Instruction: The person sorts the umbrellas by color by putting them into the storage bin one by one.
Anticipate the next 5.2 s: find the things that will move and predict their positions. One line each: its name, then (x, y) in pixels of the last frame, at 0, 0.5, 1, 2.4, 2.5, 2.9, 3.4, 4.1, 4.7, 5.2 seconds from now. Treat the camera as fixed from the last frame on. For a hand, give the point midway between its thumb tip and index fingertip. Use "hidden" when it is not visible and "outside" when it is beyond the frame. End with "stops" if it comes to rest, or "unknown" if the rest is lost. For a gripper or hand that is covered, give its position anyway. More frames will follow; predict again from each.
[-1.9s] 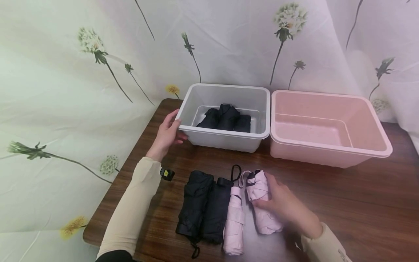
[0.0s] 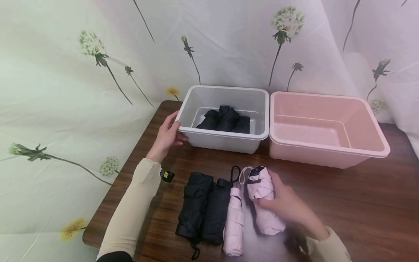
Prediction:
pink folded umbrella with black trim: (264, 200) (267, 194) (273, 184) (303, 158) (306, 156) (319, 139) (330, 121) (316, 111) (305, 112) (302, 111)
right hand: (252, 185) (255, 178) (266, 170) (297, 149) (299, 146) (314, 131) (324, 116) (307, 106) (296, 107) (293, 107)

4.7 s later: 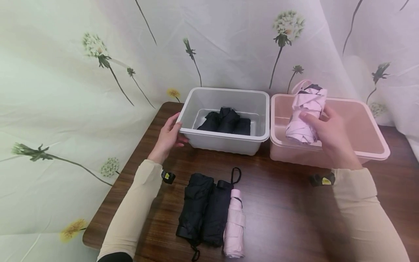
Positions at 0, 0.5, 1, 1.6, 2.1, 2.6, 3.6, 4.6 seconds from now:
pink folded umbrella with black trim: (306, 114) (303, 113) (316, 136) stops
plain pink folded umbrella: (235, 224) (235, 224) (235, 224) (235, 224) (235, 224) (235, 224) (245, 224) (248, 224)
right hand: (297, 109) (294, 109) (301, 110) (295, 119) (250, 165) (227, 197) (234, 202) (237, 202)

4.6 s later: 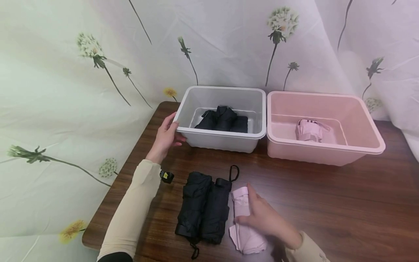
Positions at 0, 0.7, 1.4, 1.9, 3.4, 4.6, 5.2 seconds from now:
plain pink folded umbrella: (245, 221) (246, 222) (252, 207) (266, 192) (326, 119) (298, 115) (279, 128)
right hand: (234, 200) (233, 201) (240, 187) (257, 173) (324, 106) (295, 105) (298, 107)

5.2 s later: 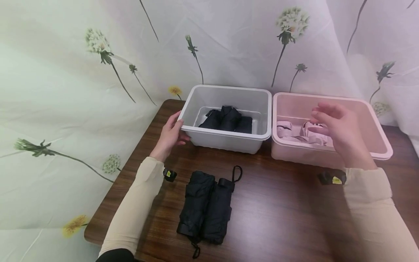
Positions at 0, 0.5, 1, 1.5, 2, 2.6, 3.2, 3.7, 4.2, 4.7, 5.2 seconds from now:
slim black folded umbrella: (219, 212) (219, 212) (219, 212) (219, 212) (217, 211) (231, 208) (241, 207) (240, 208) (238, 209) (238, 209) (238, 204)
right hand: (306, 109) (289, 120) (232, 169) (212, 186) (208, 189) (221, 188) (230, 196) (228, 200) (225, 202) (225, 202) (226, 198)

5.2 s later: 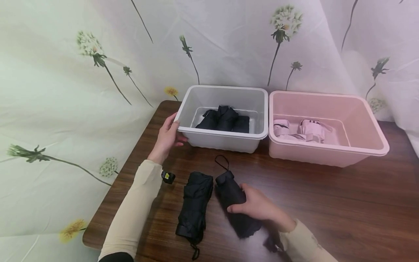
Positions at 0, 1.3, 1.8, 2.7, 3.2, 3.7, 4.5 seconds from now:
slim black folded umbrella: (236, 205) (247, 166) (251, 141) (266, 105) (255, 103) (248, 120) (248, 120)
right hand: (224, 199) (235, 158) (240, 136) (253, 100) (244, 98) (252, 93) (230, 115)

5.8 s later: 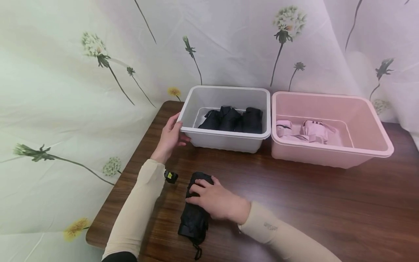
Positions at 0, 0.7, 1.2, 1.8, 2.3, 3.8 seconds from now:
bulky black folded umbrella: (196, 208) (201, 211) (202, 212) (204, 212) (208, 208) (257, 107)
right hand: (190, 206) (189, 205) (195, 209) (196, 210) (202, 203) (242, 117)

